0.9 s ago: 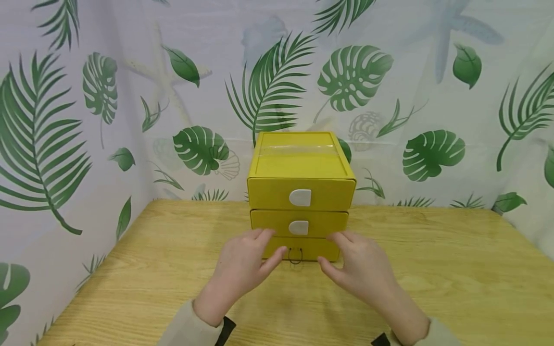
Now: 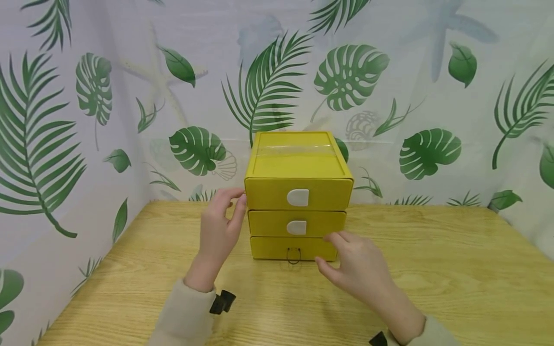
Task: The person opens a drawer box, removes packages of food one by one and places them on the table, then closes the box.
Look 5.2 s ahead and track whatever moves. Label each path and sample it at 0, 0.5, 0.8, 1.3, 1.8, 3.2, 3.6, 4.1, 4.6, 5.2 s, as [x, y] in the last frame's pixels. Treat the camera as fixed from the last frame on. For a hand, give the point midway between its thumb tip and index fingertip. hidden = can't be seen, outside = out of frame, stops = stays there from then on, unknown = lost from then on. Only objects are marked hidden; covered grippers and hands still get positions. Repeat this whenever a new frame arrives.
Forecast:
left hand: [258, 194] [255, 175] stops
right hand: [326, 245] [327, 244] [326, 245] [327, 242] [321, 232] [300, 197] stops

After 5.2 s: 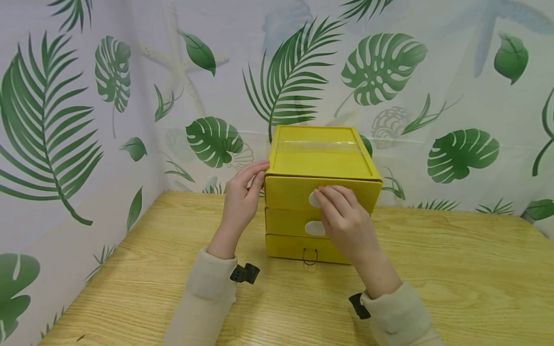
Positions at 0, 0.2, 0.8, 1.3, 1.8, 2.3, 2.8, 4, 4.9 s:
yellow top drawer with white handle: [318, 194] [317, 196] [318, 197] [318, 199] [319, 201] [319, 203] [321, 204] [322, 210] [324, 216]
right hand: [323, 196] [323, 196] [324, 198] [324, 201] [325, 205] [326, 208] [326, 210] [328, 219] [329, 227]

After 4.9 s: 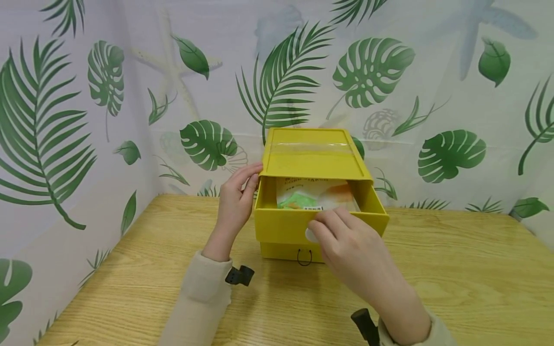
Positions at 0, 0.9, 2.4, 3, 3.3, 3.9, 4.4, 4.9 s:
yellow top drawer with white handle: [317, 216] [317, 219] [319, 228] [322, 234] [322, 236] [322, 239] stops
right hand: [321, 227] [317, 231] [321, 240] [323, 249] [323, 252] [321, 255] [321, 258] [322, 262]

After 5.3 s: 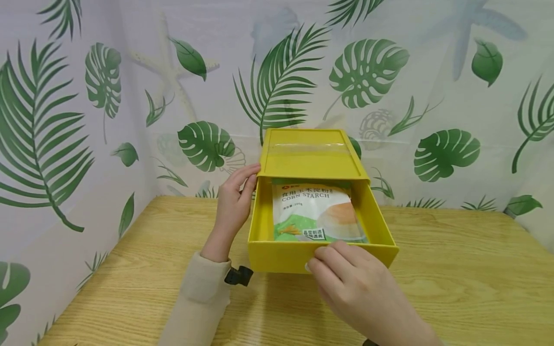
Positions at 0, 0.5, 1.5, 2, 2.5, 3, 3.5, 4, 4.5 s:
white and green corn starch bag: [317, 211] [317, 211] [317, 211] [317, 211] [317, 211] [317, 211] [313, 211] [307, 212] [301, 212]
right hand: [319, 260] [323, 253] [352, 215] [352, 194] [347, 198] [349, 204] [348, 208] [342, 210] [340, 208]

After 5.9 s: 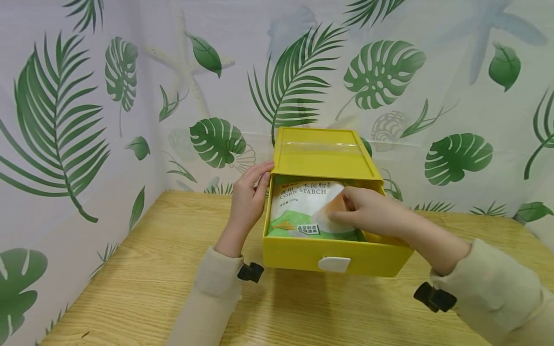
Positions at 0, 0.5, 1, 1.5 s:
white and green corn starch bag: [313, 209] [314, 207] [316, 206] [324, 202]
right hand: [339, 212] [338, 211] [338, 201] [346, 196]

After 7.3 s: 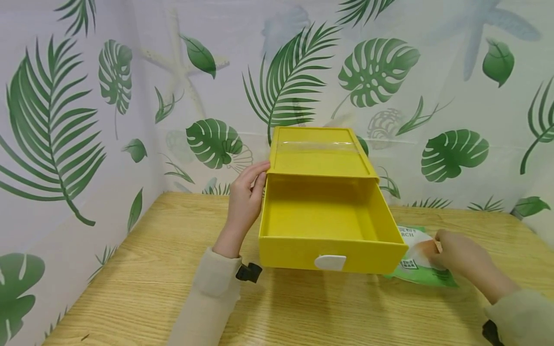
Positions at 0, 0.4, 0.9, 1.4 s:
right hand: [428, 247] [404, 256] [403, 271] [400, 272]

